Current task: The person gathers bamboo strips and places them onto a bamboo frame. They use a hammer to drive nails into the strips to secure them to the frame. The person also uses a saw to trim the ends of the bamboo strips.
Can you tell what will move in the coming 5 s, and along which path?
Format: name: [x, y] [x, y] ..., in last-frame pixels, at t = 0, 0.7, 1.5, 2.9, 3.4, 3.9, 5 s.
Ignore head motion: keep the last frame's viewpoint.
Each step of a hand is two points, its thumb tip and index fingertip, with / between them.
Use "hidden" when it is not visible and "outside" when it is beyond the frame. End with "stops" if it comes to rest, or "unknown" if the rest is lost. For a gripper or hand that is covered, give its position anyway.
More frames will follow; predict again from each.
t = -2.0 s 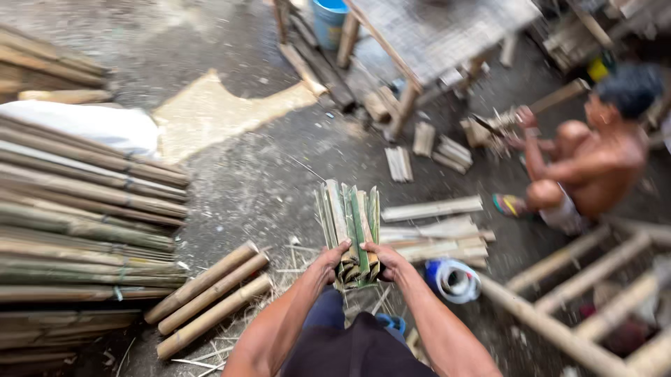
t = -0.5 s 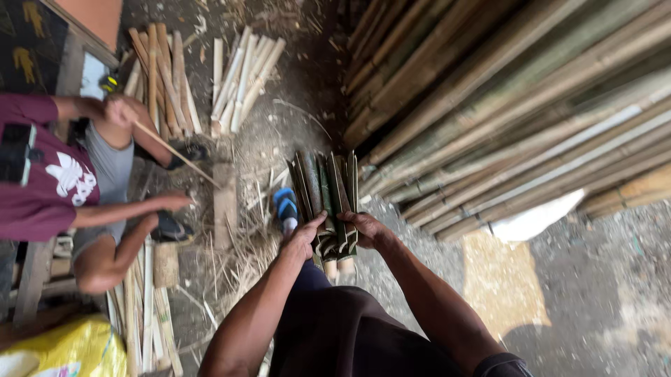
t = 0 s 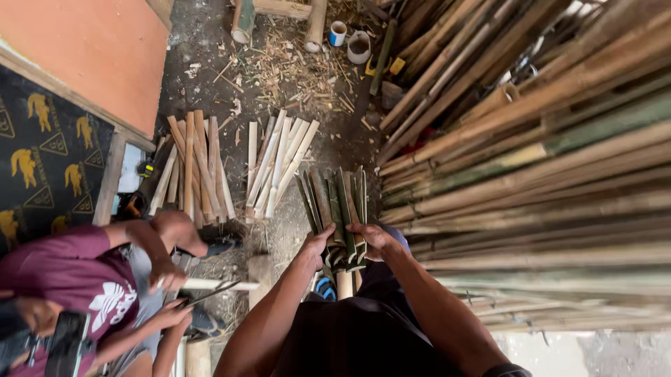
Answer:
bundle of split bamboo strips: [335, 215] [321, 30] outside outside [286, 29] [302, 61] [312, 64]
left hand: [334, 223]/[341, 233] [321, 29]/[331, 40] outside outside [305, 13]/[303, 27] [328, 47]/[327, 65] [381, 45]/[390, 55]
right hand: [349, 225]/[340, 232] [334, 18]/[332, 33] outside outside [303, 2]/[305, 14] [323, 25]/[320, 37] outside

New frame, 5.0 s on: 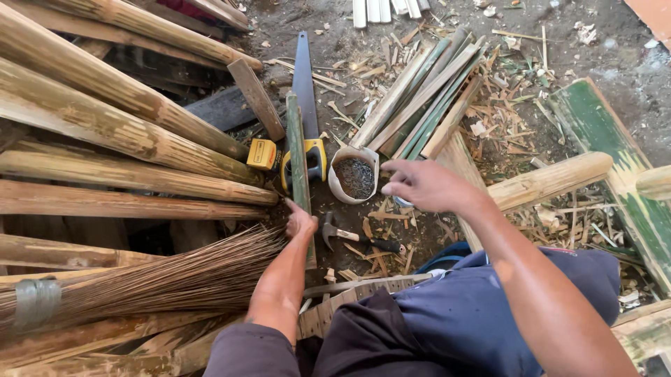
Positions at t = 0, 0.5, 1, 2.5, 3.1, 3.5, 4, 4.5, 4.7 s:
small stack of green bamboo strips: [300, 173] [456, 88] [498, 145] hidden hidden [503, 144] stops
short bamboo block: hidden hidden hidden outside outside outside outside [488, 203] [435, 220]
left hand: [316, 216]/[287, 201] [411, 163]/[398, 141] [457, 173]/[458, 147] outside outside outside outside [425, 209]/[429, 199] [386, 229]/[393, 218]
right hand: [387, 191]/[384, 169] [547, 143]/[544, 127] [582, 242]/[579, 238] outside outside outside outside [496, 191]/[498, 173] [461, 191]/[467, 176]

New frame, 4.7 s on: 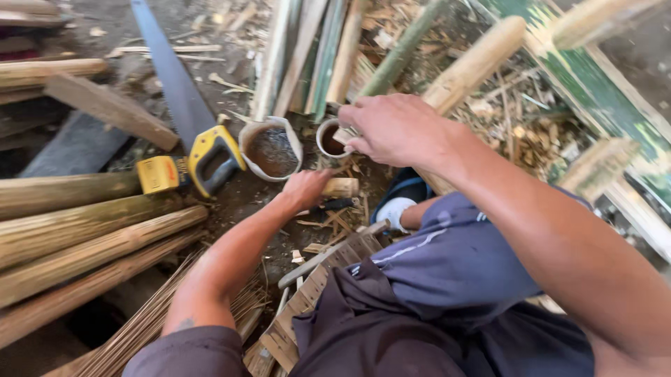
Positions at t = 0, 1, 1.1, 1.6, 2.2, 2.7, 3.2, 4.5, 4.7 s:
claw hammer: [325, 206] outside outside outside outside [620, 359] outside [573, 247] [573, 247]
short bamboo block: [340, 187] outside outside [644, 324] [623, 329] [608, 325] [604, 324] [589, 317] [589, 317]
left hand: [320, 194]/[323, 179] [607, 94]/[620, 65] [664, 131]/outside [580, 303]/[613, 297] [573, 318]/[595, 302] [576, 319]/[595, 303] [573, 301]/[600, 293] [416, 77]/[415, 75] [382, 57]/[380, 53]
right hand: [350, 148]/[353, 125] outside outside outside outside [594, 365]/[589, 369] [607, 370]/[604, 375] [496, 168]/[507, 157] [447, 152]/[449, 145]

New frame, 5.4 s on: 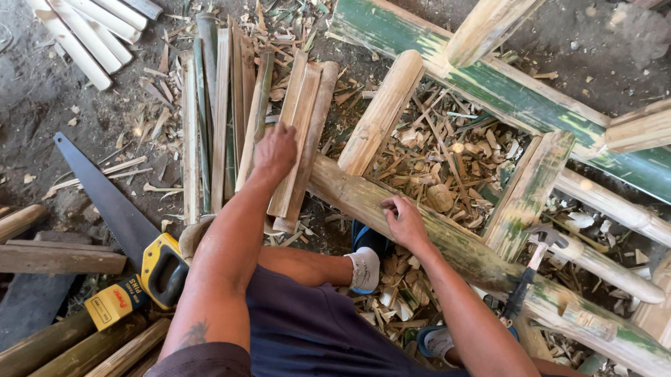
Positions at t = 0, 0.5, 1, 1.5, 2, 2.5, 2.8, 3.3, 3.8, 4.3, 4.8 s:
pale flat bamboo slat: [312, 141] [313, 135] [458, 104] [443, 202] [470, 219] [537, 168] [467, 213] [466, 217] [457, 214] [467, 216] [468, 218]
claw hammer: [532, 267] [532, 267] [545, 259] [609, 223] [601, 213] stops
left hand: [291, 140]/[291, 134] [303, 151]/[298, 148] [399, 157]/[391, 127] [434, 213]/[446, 192] [467, 227]/[476, 203] [535, 187]/[530, 177] [473, 243]/[475, 234] [458, 227]/[470, 208] [491, 245]/[493, 218] [495, 245]/[493, 220] [497, 248]/[493, 225]
right hand: [386, 210]/[385, 204] [390, 218]/[389, 211] [513, 236]/[539, 237] [587, 236]/[596, 235] [556, 244]/[575, 233] [518, 249]/[513, 238] [518, 258]/[518, 255] [525, 247]/[536, 245] [526, 246]/[537, 243] [586, 288]/[593, 282] [664, 358]/[668, 352]

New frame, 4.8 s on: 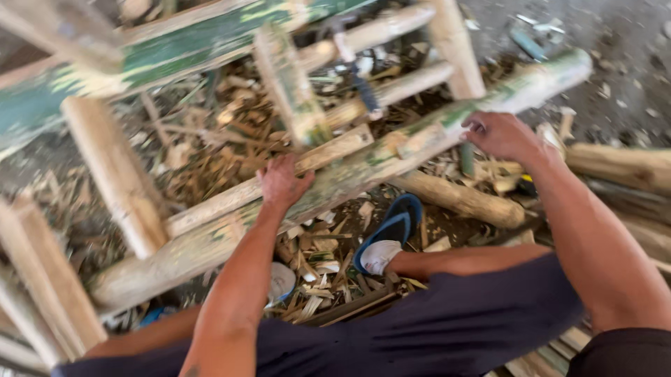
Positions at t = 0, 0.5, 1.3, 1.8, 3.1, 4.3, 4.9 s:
pale flat bamboo slat: [273, 180] [405, 159] [363, 174] [361, 181] [423, 155] [382, 206] [218, 192]
machete with blue handle: [503, 238] [499, 240] [659, 145] [406, 147] [425, 106] [410, 130] [407, 93]
left hand: [315, 176]/[299, 159] [419, 165]/[411, 137] [397, 158]/[380, 138] [400, 168]/[383, 150] [389, 204]/[383, 195] [386, 207]/[385, 194] [236, 188]/[216, 198]
right hand: [462, 135]/[465, 125] [497, 231]/[495, 246] [616, 205]/[633, 189] [421, 191]/[429, 178] [431, 170]/[443, 157] [418, 172]/[429, 167] [360, 134]/[366, 110]

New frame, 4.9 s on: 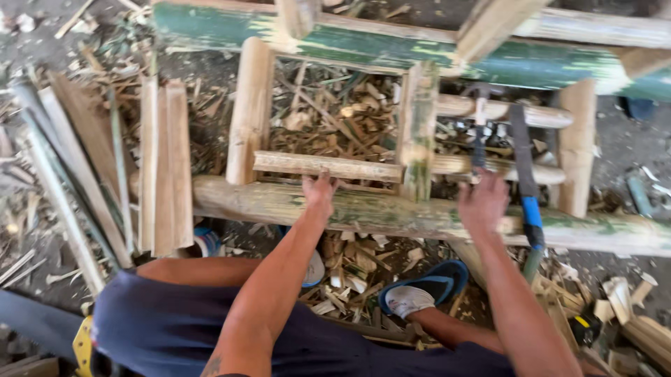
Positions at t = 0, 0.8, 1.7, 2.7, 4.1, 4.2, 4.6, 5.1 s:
pale flat bamboo slat: [328, 168] [317, 178] [319, 198] hidden [320, 173] stops
white plastic nail container: hidden [108, 308] [108, 308] [111, 333] [201, 136] [202, 140] [204, 147] [204, 147]
left hand: [329, 173]/[305, 171] [327, 193]/[318, 194] [202, 151]/[198, 146] [130, 311]/[120, 318] [190, 162]/[198, 162] [197, 160]/[204, 157] [219, 137]/[218, 138] [211, 115]/[204, 109]
right hand: [464, 188]/[481, 172] [343, 175]/[343, 169] [209, 189]/[205, 176] [178, 231]/[176, 222] [310, 171]/[309, 172] [310, 172]/[310, 171] [302, 176]/[303, 177] [384, 160]/[383, 154]

